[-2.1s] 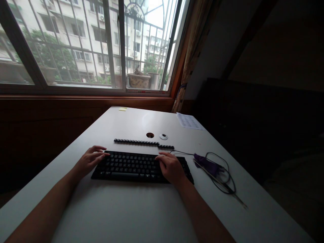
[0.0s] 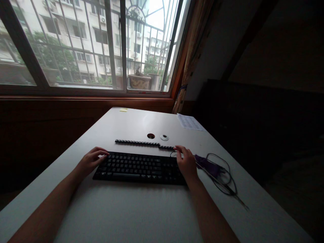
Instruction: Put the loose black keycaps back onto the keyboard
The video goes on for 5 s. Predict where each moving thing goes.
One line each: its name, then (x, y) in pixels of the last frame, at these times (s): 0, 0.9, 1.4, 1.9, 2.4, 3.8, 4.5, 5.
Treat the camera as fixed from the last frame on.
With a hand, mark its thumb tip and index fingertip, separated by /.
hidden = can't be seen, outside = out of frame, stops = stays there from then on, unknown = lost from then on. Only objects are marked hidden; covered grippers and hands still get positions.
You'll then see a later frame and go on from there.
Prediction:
black keycap: (160, 147) (160, 146) (158, 150) (158, 152) (160, 153) (164, 156) stops
right hand: (178, 151)/(175, 147) (164, 150)/(160, 145) (164, 151)/(158, 149) (162, 152)/(157, 149) (160, 153)/(158, 152) (166, 158)/(164, 156) (165, 161)/(164, 159) (165, 161)/(164, 160)

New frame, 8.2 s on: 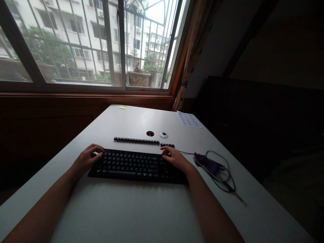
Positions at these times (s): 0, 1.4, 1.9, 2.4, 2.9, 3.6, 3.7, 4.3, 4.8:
black keycap: (161, 144) (161, 147) (162, 151) (163, 149) (164, 156) stops
right hand: (163, 156)/(160, 150) (164, 152)/(158, 149) (163, 152)/(160, 151) (165, 151)/(162, 148) (165, 157)/(163, 156) stops

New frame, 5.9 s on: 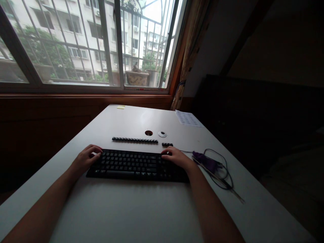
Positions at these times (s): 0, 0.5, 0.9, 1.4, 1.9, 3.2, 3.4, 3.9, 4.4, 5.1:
black keycap: (163, 144) (163, 144) (163, 144) (163, 144) (163, 144) (163, 145) (161, 147) (160, 149) (162, 151) (163, 150)
right hand: (162, 157)/(161, 155) (163, 156)/(161, 154) (163, 157)/(161, 154) (163, 157)/(161, 154) (160, 154)/(161, 155) (167, 149)/(163, 142) (168, 149)/(162, 143) (165, 151)/(159, 149) stops

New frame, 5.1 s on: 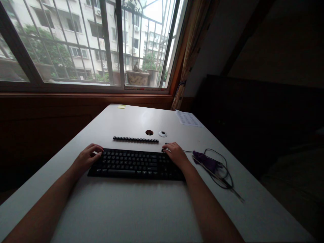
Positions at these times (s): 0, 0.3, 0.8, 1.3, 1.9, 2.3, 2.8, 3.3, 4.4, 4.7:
black keycap: (164, 150) (167, 151) (167, 155) stops
right hand: (165, 150)/(162, 148) (169, 150)/(167, 150) (169, 157)/(167, 155) (170, 157)/(167, 156) (170, 158)/(166, 156) (170, 158)/(166, 157) (170, 157)/(167, 156) (170, 158)/(166, 157) (167, 156)/(166, 154) (167, 155)/(165, 154)

